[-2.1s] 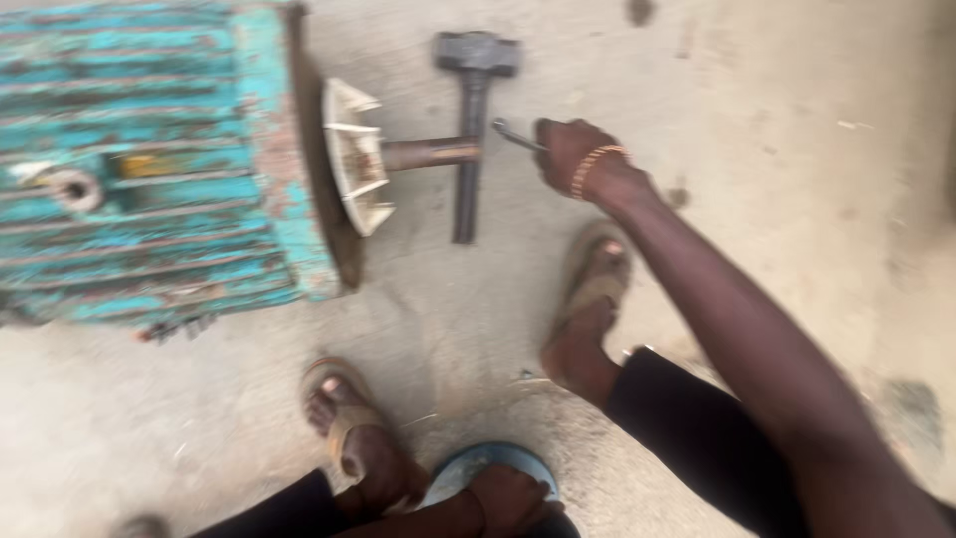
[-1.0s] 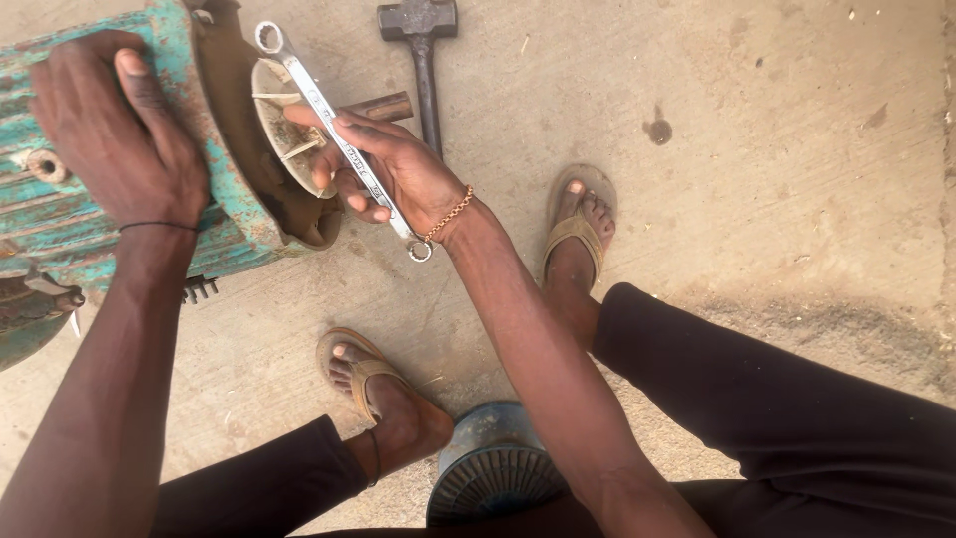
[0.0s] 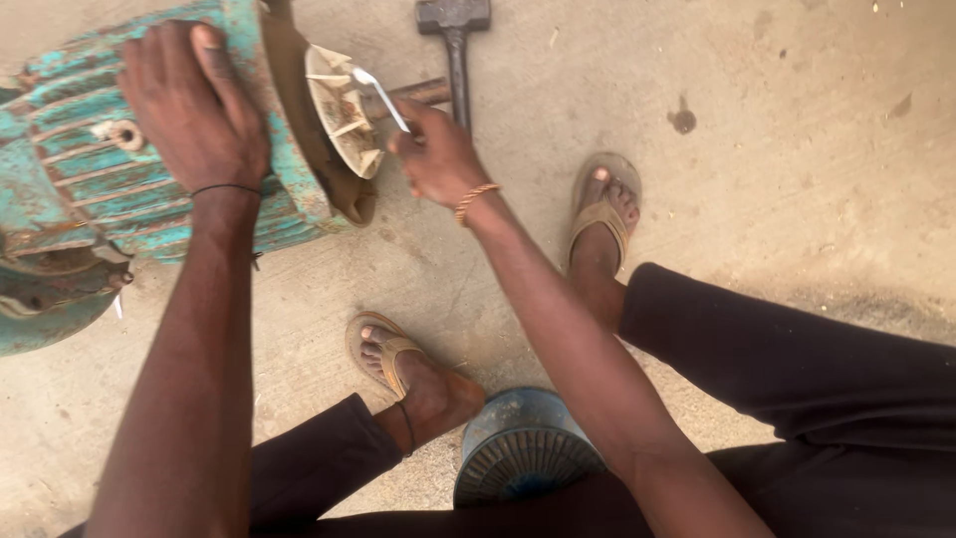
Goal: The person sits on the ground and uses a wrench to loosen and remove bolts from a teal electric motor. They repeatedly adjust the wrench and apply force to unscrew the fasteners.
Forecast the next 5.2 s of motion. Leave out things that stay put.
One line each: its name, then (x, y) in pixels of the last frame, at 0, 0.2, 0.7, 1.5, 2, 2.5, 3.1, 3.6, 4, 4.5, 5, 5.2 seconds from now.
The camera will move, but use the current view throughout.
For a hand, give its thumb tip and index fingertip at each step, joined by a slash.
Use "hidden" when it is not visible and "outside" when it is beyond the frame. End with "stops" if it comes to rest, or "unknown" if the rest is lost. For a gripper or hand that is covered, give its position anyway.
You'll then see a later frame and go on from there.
silver double-ended ring wrench: (411, 138) (353, 103) (317, 103) (364, 96) (334, 82) (365, 91) (364, 93) (351, 54) outside (345, 101) hidden hidden
left hand: (190, 41)/(214, 60) (194, 58)/(215, 66) (203, 48)/(212, 36) (324, 67)/(324, 45) (345, 58)/(333, 43) (345, 58)/(335, 44) (344, 70)/(336, 46) (340, 47)/(329, 21) (321, 3)/outside (256, 29)/(311, 27) outside (248, 321)/(259, 322)
right hand: (394, 140)/(394, 99) (342, 99)/(339, 48) (286, 68)/(284, 21) (361, 79)/(365, 64) (323, 53)/outside outside (359, 16)/outside (358, 64)/(375, 54) outside (379, 134)/(362, 168) (16, 84)/(80, 62) outside

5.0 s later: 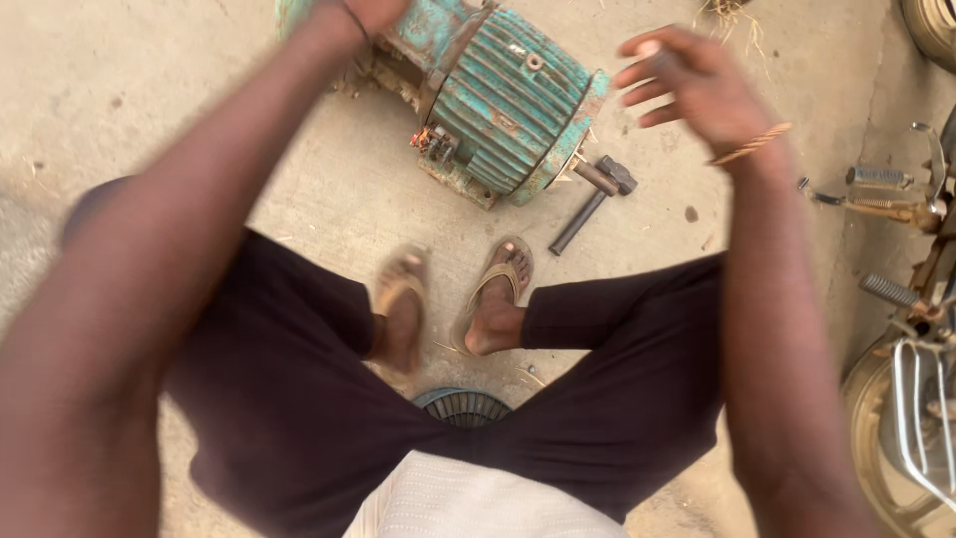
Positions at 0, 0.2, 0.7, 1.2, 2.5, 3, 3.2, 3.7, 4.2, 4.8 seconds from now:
silver double-ended ring wrench: hidden hidden hidden outside (403, 146) (396, 146) (394, 149) (386, 155) (378, 143) (371, 138)
round blue metal fan cover stool: (462, 412) (462, 412) (436, 398) (362, 355) (304, 267) stops
left hand: outside/(416, 7) (345, 195)/(334, 205) (316, 311)/(302, 322) outside (400, 163)/(422, 105) (382, 164)/(415, 116) (382, 159)/(417, 112) (390, 141)/(416, 103) (403, 123)/(419, 115) (399, 119)/(413, 104)
right hand: (649, 60)/(630, 66) (729, 66)/(708, 73) (494, 267)/(479, 281) (491, 248)/(475, 259) (404, 182)/(405, 174) (347, 157)/(372, 150) (353, 171)/(365, 173) (373, 183)/(351, 185) (366, 153)/(342, 150) (364, 141)/(348, 140)

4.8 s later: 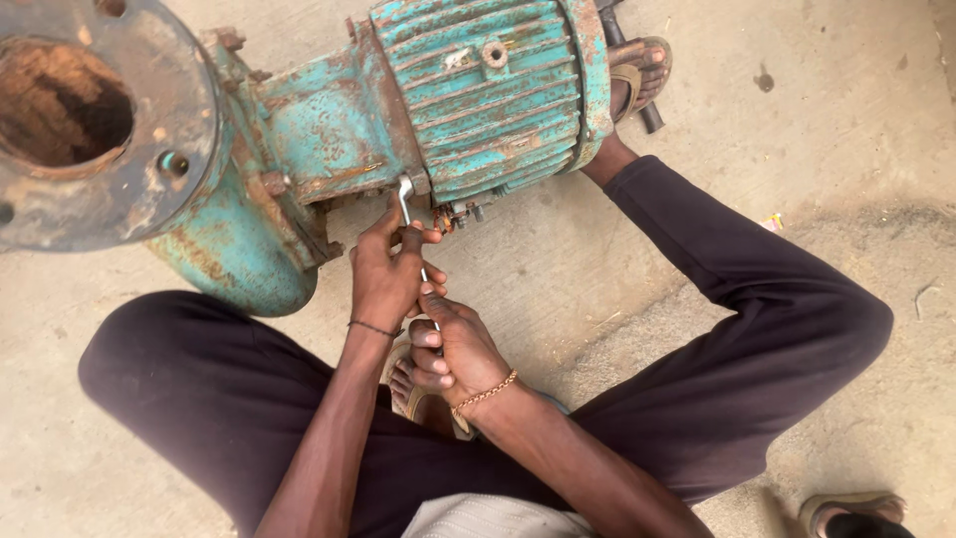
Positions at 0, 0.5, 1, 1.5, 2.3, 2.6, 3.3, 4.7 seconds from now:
silver double-ended ring wrench: (423, 273) (423, 268) (363, 291) (507, 332) (507, 308) (460, 287) (377, 257) (375, 238)
left hand: (417, 227)/(398, 189) (395, 188)/(383, 178) (318, 174)/(329, 163) (400, 204)/(399, 180) (422, 191)/(411, 172) (449, 217)/(403, 187) (394, 229)/(390, 188) (403, 213)/(393, 217)
right hand: (427, 287)/(421, 307) (423, 284)/(416, 304) (371, 319)/(357, 338) (500, 339)/(494, 343) (504, 312)/(493, 318) (486, 304)/(479, 341) (446, 300)/(432, 309) (433, 315)/(418, 320)

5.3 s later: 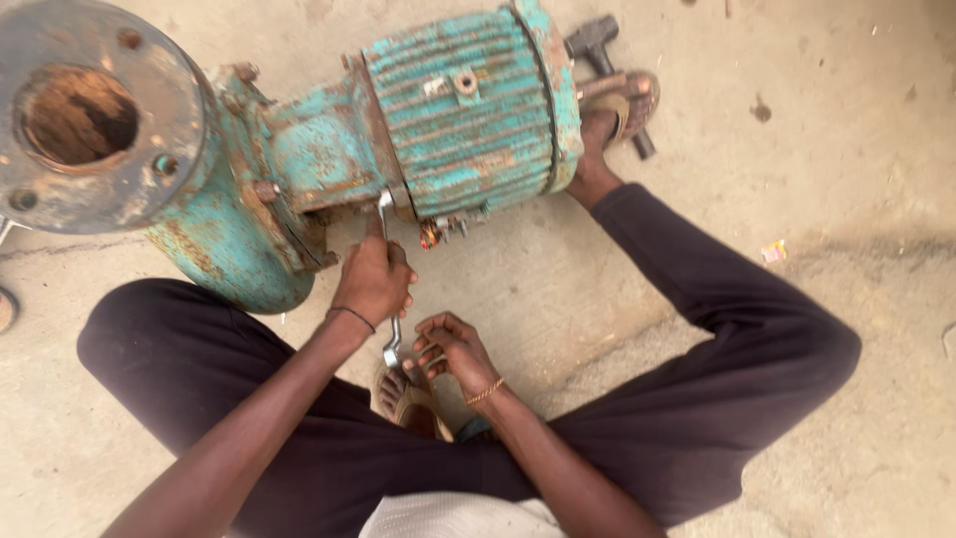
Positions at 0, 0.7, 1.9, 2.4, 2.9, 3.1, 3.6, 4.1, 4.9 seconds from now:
silver double-ended ring wrench: (391, 279) (342, 297) (402, 248) (409, 252) (419, 277) (420, 280) (400, 262) (358, 121) (342, 211)
left hand: (398, 252)/(383, 219) (334, 263)/(321, 229) (405, 244)/(378, 208) (411, 249)/(385, 207) (416, 243)/(393, 200) (418, 245)/(403, 210) (399, 244)/(418, 222) (366, 152)/(401, 157) (359, 171)/(397, 173)
right hand: (431, 326)/(417, 331) (439, 332)/(427, 335) (447, 316)/(436, 317) (421, 310)/(412, 304) (419, 351)/(434, 301) (421, 367)/(426, 333) (397, 334)/(404, 299) (307, 13)/(311, 17) (343, 225)/(344, 204)

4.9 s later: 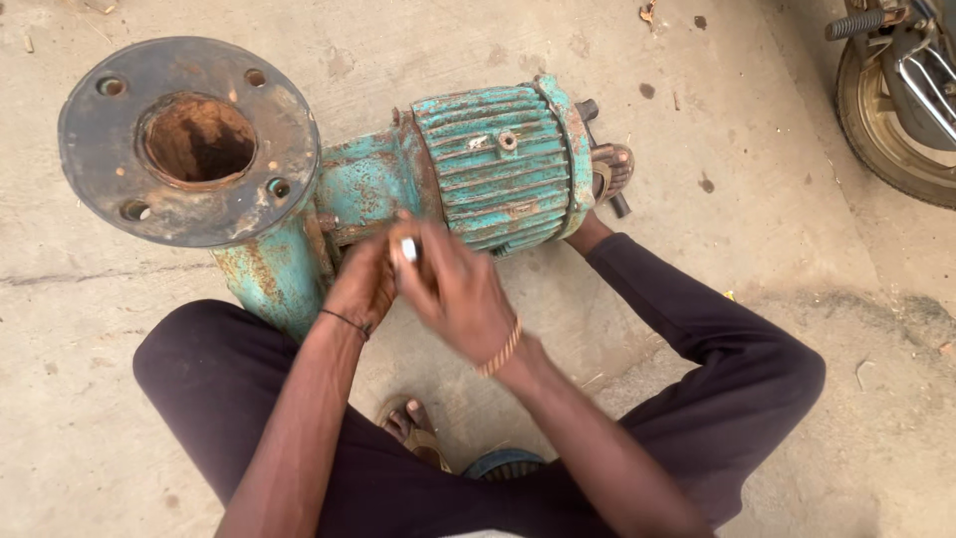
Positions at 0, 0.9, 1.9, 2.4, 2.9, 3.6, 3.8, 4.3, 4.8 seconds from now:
silver double-ended ring wrench: (406, 244) (415, 285) (437, 309) (431, 260) (404, 151) (418, 158) (430, 219) (423, 303) (414, 295)
left hand: (395, 213)/(418, 217) (423, 285)/(400, 238) (426, 258)/(439, 281) (426, 236)/(448, 238) (374, 229)/(423, 242) (375, 230)/(445, 240) (392, 239)/(435, 258) (426, 280)/(443, 308) (425, 306)/(418, 283)
right hand: (406, 256)/(407, 237) (396, 311)/(399, 294) (449, 370)/(460, 327) (450, 302)/(420, 270) (329, 8)/(343, 51) (410, 4)/(392, 55) (443, 182)/(416, 217) (447, 346)/(463, 300) (440, 356)/(435, 305)

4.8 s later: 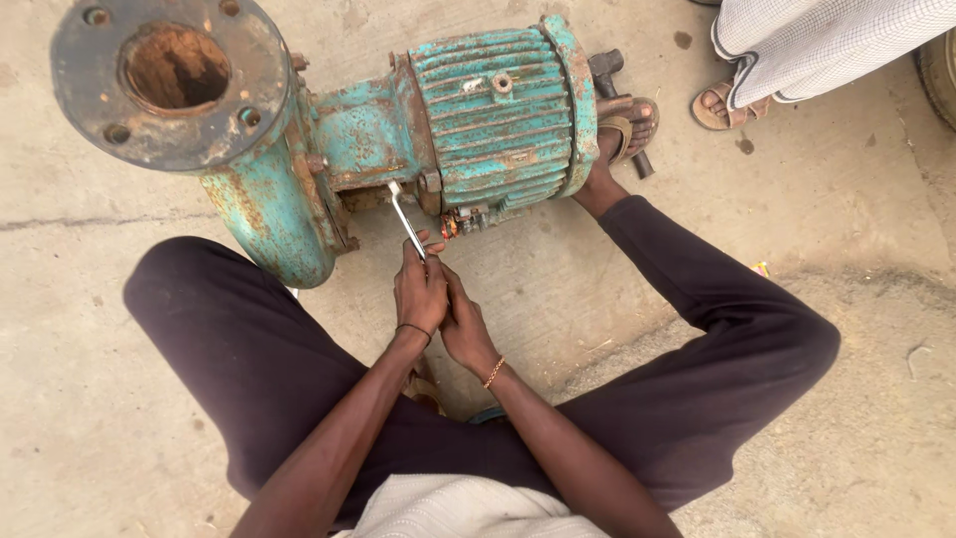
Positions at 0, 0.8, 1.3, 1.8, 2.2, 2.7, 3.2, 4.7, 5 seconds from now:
silver double-ended ring wrench: (420, 248) (413, 225) (418, 222) (419, 221) (427, 238) (432, 254) (435, 255) (407, 112) (409, 109)
left hand: (429, 259)/(425, 236) (422, 232)/(408, 212) (429, 242)/(414, 218) (429, 242)/(414, 217) (435, 240)/(433, 230) (424, 214)/(457, 223) (435, 210)/(440, 227) (383, 145)/(447, 172) (404, 159)/(461, 179)
right hand: (444, 309)/(440, 258) (424, 221)/(438, 199) (384, 265)/(393, 241) (387, 280)/(399, 260) (425, 301)/(422, 316) (423, 326)/(444, 290) (430, 318)/(436, 296) (399, 34)/(398, 38) (360, 4)/(380, 40)

